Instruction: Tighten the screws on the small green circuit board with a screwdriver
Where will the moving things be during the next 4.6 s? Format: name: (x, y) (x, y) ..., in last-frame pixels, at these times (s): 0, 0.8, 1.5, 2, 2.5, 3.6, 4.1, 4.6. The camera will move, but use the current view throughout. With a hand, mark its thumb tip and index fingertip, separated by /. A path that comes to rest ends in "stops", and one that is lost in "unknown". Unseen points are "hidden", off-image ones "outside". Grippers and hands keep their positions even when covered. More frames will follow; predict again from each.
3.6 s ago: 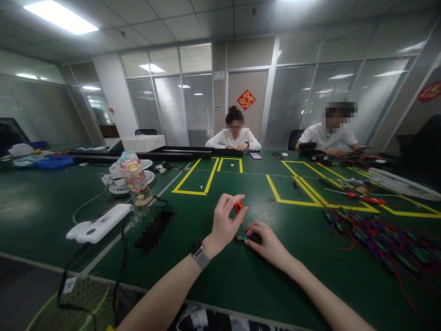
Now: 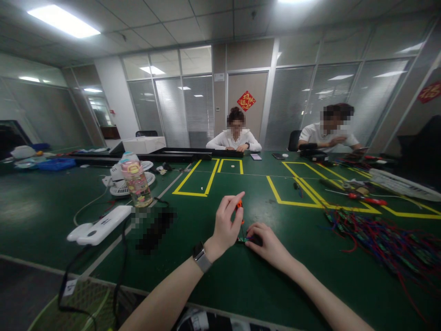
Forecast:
right hand: (248, 243)/(249, 242) (248, 242)/(249, 242) (247, 243)/(249, 242) (248, 243)/(249, 242) (248, 242)/(248, 242) (263, 228)/(256, 226) unknown

